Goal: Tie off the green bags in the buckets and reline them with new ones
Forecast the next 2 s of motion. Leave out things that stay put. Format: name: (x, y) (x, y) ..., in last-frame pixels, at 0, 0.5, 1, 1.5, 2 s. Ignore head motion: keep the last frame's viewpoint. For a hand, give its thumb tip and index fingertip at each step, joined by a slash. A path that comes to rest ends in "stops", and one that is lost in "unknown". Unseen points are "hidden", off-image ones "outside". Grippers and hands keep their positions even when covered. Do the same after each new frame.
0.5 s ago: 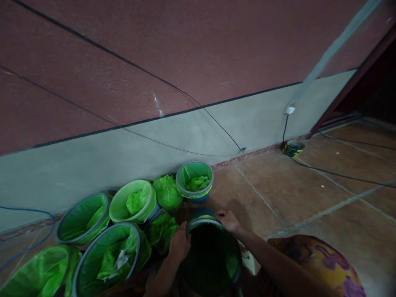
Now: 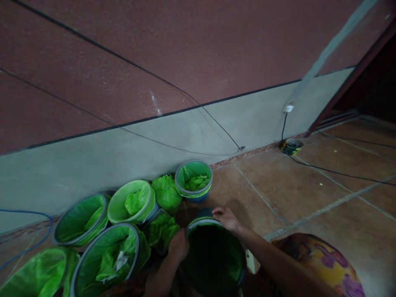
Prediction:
left hand: (185, 238)/(187, 235) (189, 229)/(186, 223) (184, 234)/(186, 230) (189, 235)/(192, 226) (189, 242)/(192, 240)
right hand: (214, 216)/(211, 216) (214, 217)/(211, 217) (215, 214)/(212, 214) (212, 219)/(209, 218) (218, 209)/(217, 205)

